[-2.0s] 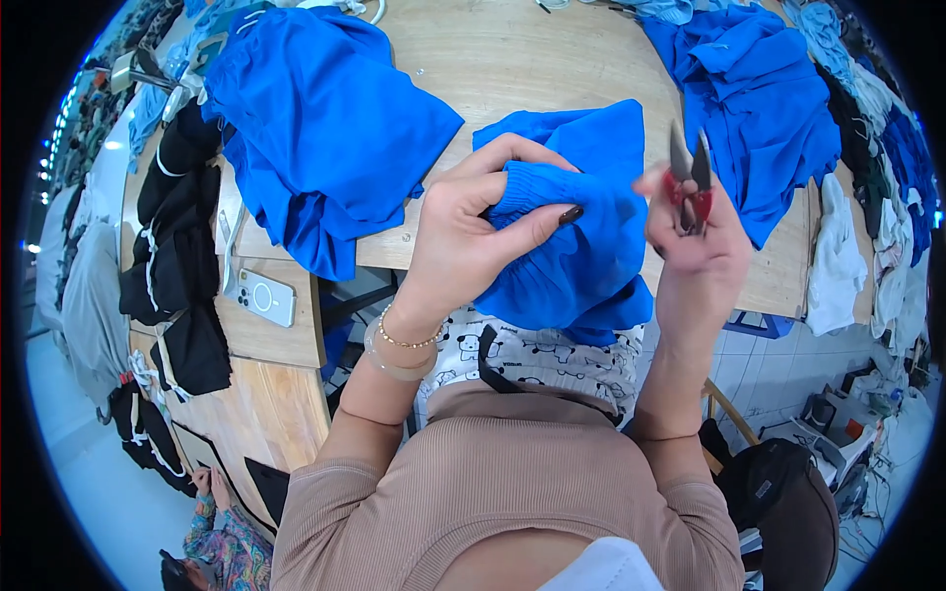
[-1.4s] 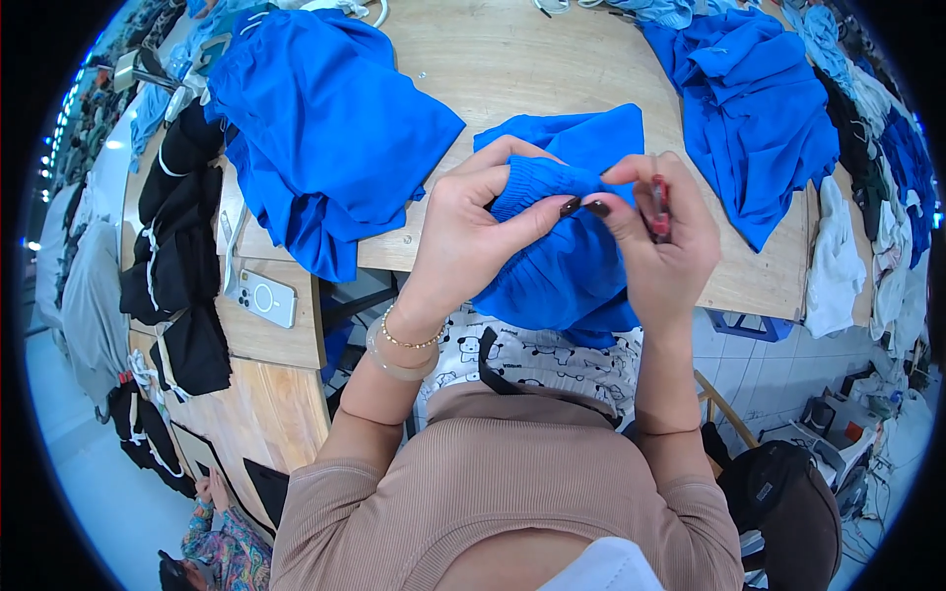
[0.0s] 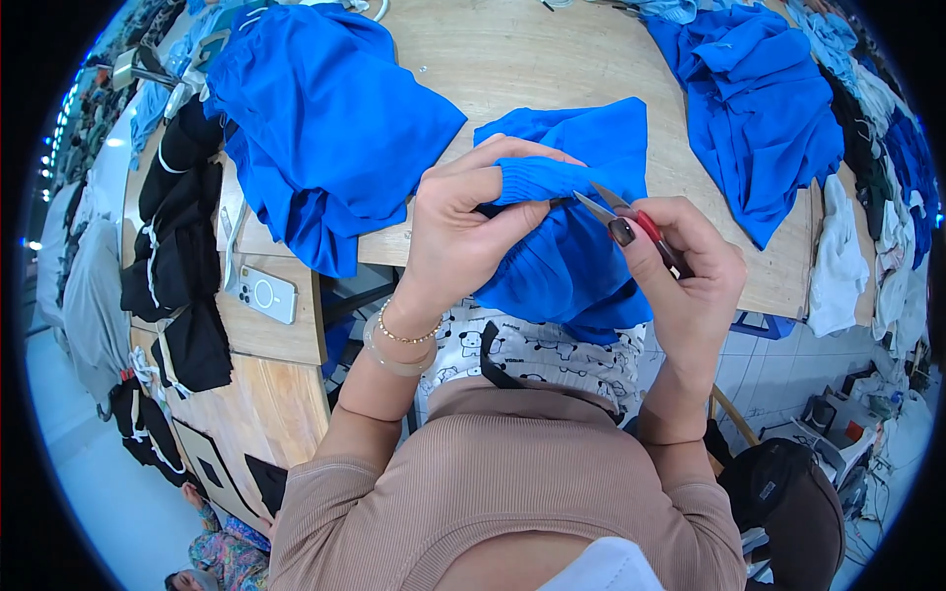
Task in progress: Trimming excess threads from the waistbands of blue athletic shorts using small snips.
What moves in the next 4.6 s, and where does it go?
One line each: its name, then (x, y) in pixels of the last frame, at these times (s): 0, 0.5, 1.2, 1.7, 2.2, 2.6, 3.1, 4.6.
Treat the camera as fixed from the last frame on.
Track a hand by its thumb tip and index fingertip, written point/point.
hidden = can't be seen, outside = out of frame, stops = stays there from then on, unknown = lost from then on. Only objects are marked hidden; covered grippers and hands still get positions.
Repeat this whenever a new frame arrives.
red-handled thread snips: (636, 222) (639, 216) (632, 219) (628, 220) (626, 216) (628, 219) (663, 206) (708, 209)
left hand: (550, 204)/(566, 186) (551, 208)/(568, 191) (550, 208)/(565, 190) (553, 211)/(566, 197) (547, 209)/(561, 190) (551, 213)/(565, 196) (562, 230)/(571, 211) (559, 235)/(558, 217)
right hand: (623, 232)/(628, 221) (624, 223)/(628, 215) (617, 228)/(622, 220) (610, 228)/(615, 217) (608, 227)/(614, 218) (608, 225)/(615, 218) (604, 219)/(617, 198) (647, 215)/(668, 193)

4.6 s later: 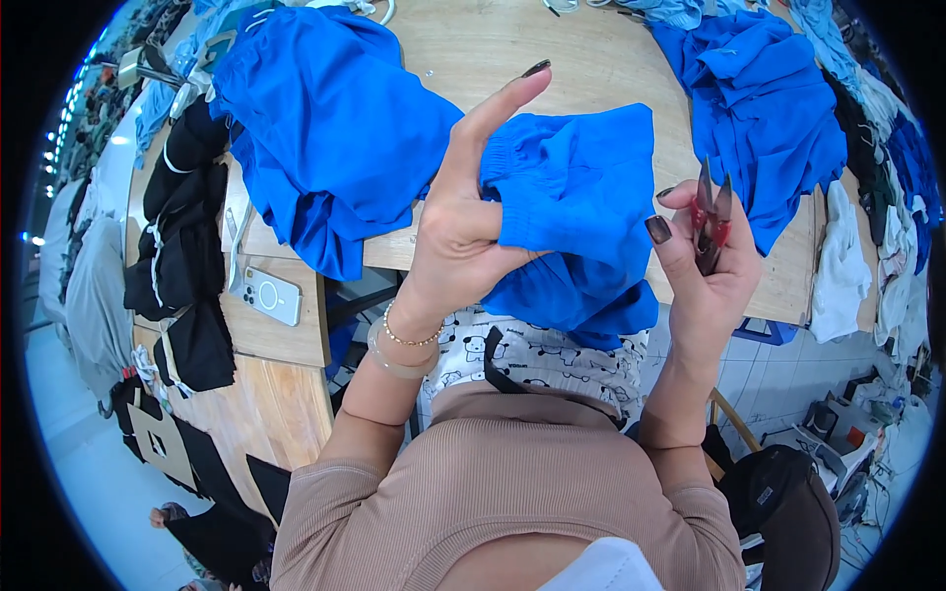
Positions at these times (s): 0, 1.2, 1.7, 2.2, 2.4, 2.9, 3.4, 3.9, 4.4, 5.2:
blue athletic shorts with white drawstring: (576, 229) (564, 242) stops
red-handled thread snips: (711, 217) (626, 236) (621, 232) (623, 244) (636, 227) (626, 230) (623, 227) (647, 208) (649, 226) (620, 232)
left hand: (564, 243)/(563, 225) (556, 222)/(560, 204) (554, 220)/(561, 201) (561, 226)/(568, 210) (562, 218)/(571, 201) (555, 218)/(564, 195) (562, 229)/(572, 206) (559, 234)/(570, 215) (563, 233)/(567, 214) (559, 222)/(558, 205)
right hand: (650, 223)/(672, 202) (614, 246)/(617, 233) (610, 243)/(612, 233) (606, 252)/(611, 233) (628, 240)/(628, 226) (614, 239)/(616, 228) (608, 241)/(612, 226) (597, 233)/(608, 199) (632, 240)/(640, 221) (611, 245)/(615, 234)

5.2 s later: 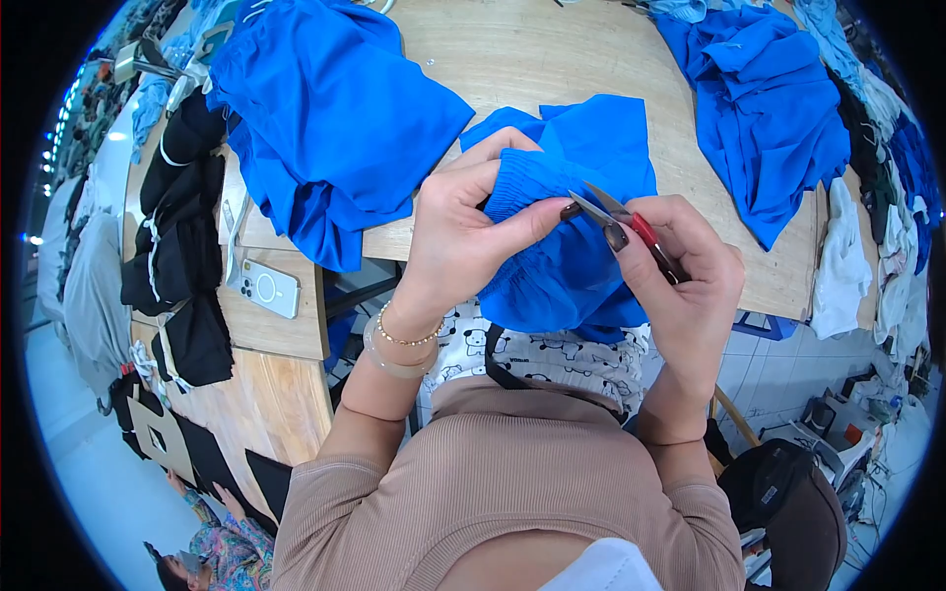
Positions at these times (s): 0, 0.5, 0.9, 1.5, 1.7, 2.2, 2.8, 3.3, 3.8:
red-handled thread snips: (628, 223) (627, 233) (650, 227) (638, 216) (628, 220) (645, 216) (640, 214) (627, 215) (637, 215)
left hand: (565, 212)/(565, 194) (570, 219)/(573, 202) (567, 211)/(575, 191) (570, 207)/(577, 184) (575, 212)/(581, 189) (568, 203)/(575, 178) (566, 205)/(574, 181) stops
right hand: (619, 236)/(623, 225) (611, 248)/(618, 233) (648, 223)/(642, 217) (614, 223)/(640, 204) (608, 236)/(628, 209) (629, 228)/(635, 208) (625, 224)/(629, 208) (614, 224)/(620, 209) (624, 223)/(630, 207)

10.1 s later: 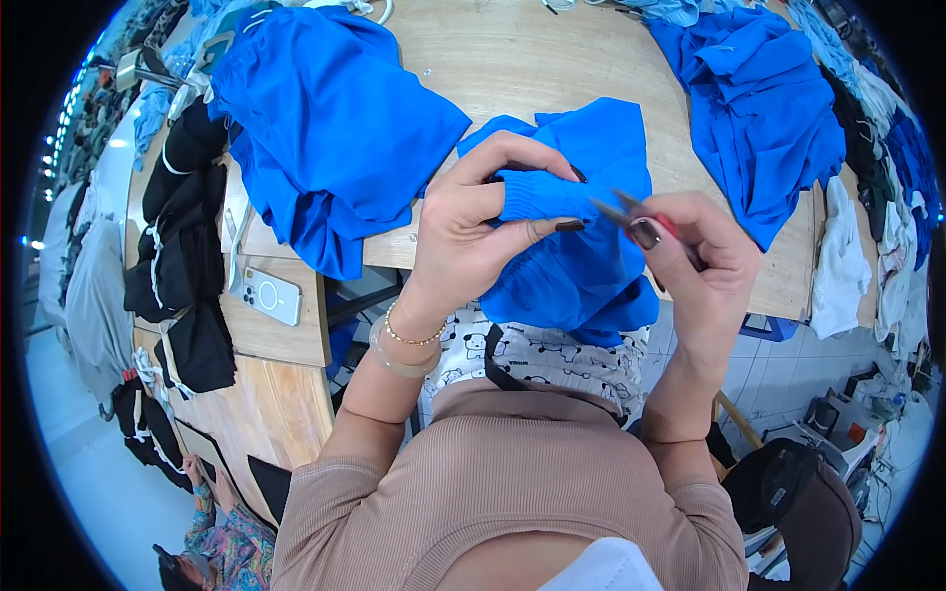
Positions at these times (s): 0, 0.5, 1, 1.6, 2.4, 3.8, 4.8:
blue athletic shorts with white drawstring: (569, 242) (578, 241) (563, 233) (575, 206) (582, 189) (577, 198) (629, 181)
red-handled thread snips: (650, 223) (693, 167) (644, 256) (617, 192) (723, 105) (797, 199) (845, 140)
left hand: (565, 230)/(572, 206) (579, 224)/(577, 204) (567, 198)/(571, 179) (474, 62)/(596, 109) (555, 56)/(581, 27) (522, 111)/(555, 48) (407, 87)/(439, 21)
right hand: (625, 240)/(639, 211) (632, 163)/(640, 167) (628, 219)/(622, 225) (564, 196)/(602, 160) (708, 100)/(696, 81) (766, 180)/(768, 148) (808, 138)/(788, 112)

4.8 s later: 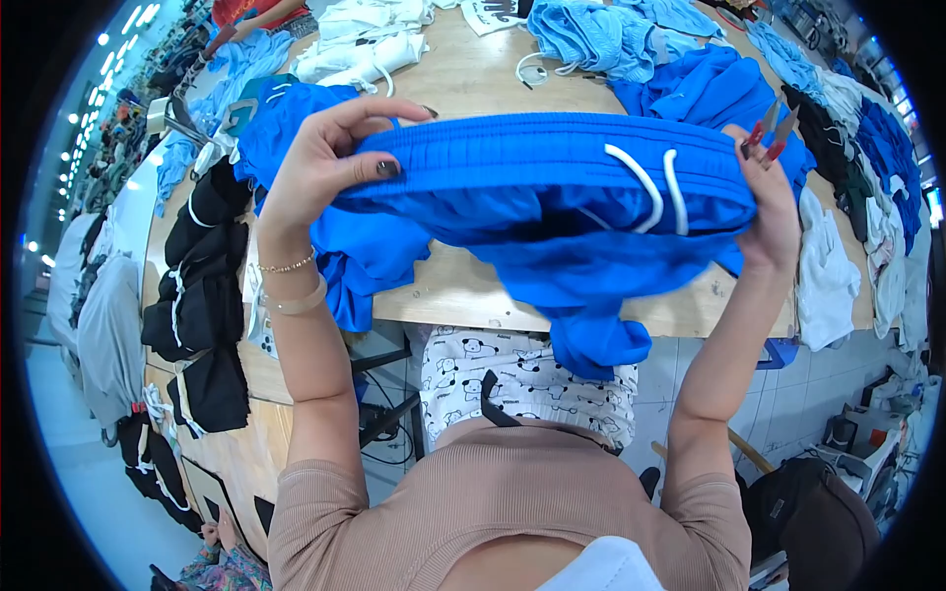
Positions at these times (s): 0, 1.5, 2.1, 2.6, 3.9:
blue athletic shorts with white drawstring: (569, 222) (560, 257) (570, 268) (572, 269) (576, 278)
left hand: (402, 166)/(422, 115) (561, 155)/(571, 167) (575, 204)/(583, 188) (563, 216)/(572, 191) (586, 268)/(593, 258)
right hand: (731, 151)/(710, 134) (590, 228)/(609, 203) (627, 179)/(619, 188) (633, 169)/(620, 189) (626, 169)/(615, 213)

